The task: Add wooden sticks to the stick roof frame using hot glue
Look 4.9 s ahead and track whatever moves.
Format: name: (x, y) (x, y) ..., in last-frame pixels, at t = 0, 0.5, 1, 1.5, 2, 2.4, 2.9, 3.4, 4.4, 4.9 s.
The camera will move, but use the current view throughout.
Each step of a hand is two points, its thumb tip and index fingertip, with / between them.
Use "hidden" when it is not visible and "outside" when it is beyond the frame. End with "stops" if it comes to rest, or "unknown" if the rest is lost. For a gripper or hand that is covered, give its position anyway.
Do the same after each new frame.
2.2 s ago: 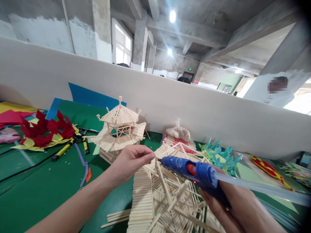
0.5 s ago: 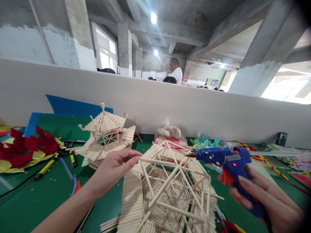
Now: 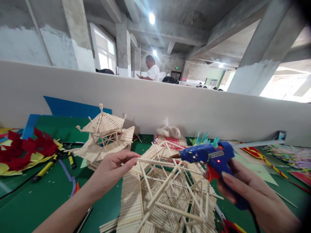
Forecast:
blue hot glue gun: (215, 157) (171, 159) (172, 158) (178, 152) (170, 144) (168, 141) (167, 140) (167, 139) (167, 139) (179, 139)
left hand: (138, 160)/(142, 157) (138, 159)/(142, 161) (137, 160)/(141, 162) stops
right hand: (221, 171)/(218, 174) (180, 177)/(173, 164) (181, 176)/(177, 169) (184, 169)/(178, 153) (176, 153)/(173, 153) (173, 149)/(172, 149) (173, 147)/(170, 149) (173, 145)/(170, 146) (174, 146)/(173, 148) (187, 144)/(183, 145)

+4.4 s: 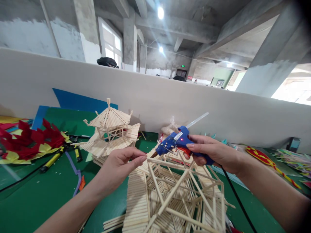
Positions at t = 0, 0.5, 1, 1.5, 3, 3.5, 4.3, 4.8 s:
blue hot glue gun: (179, 139) (192, 139) (211, 141) (234, 152) hidden hidden hidden hidden
left hand: (146, 158)/(147, 162) (146, 158)/(148, 161) (142, 157)/(146, 158) (148, 158)/(151, 156) (148, 157)/(148, 154) (148, 163)/(151, 159) stops
right hand: (187, 146)/(185, 149) (202, 146)/(197, 146) (221, 150)/(223, 154) (248, 161)/(249, 169) unknown

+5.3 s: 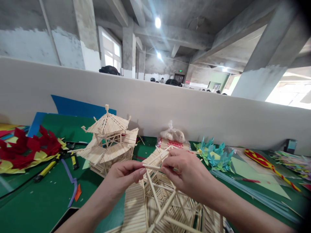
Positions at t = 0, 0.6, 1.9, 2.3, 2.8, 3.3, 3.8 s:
left hand: (146, 170)/(150, 165) (148, 164)/(147, 171) (147, 164)/(147, 170) (147, 164)/(147, 168) (146, 164)/(147, 167) (145, 165)/(146, 169) (138, 161)/(142, 162)
right hand: (165, 169)/(168, 178) (164, 168)/(164, 174) (165, 169)/(168, 177) (172, 160)/(174, 172) (169, 170)/(183, 174) (169, 170)/(178, 179) (172, 164)/(173, 166)

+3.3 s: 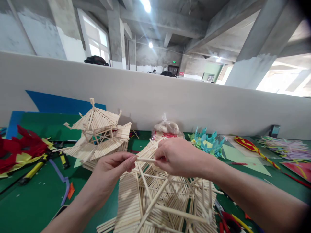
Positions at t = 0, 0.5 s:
left hand: (135, 159)/(137, 162) (128, 156)/(132, 156)
right hand: (159, 162)/(168, 169) (162, 155)/(163, 157)

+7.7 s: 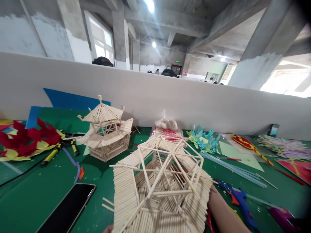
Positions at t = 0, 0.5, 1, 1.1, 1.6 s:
large stick pavilion with open roof frame: hidden (160, 187) (164, 182) stops

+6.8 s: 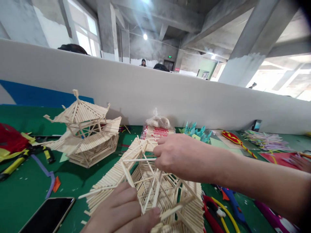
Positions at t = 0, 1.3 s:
right hand: (165, 165)/(170, 171) (233, 206)/(232, 198)

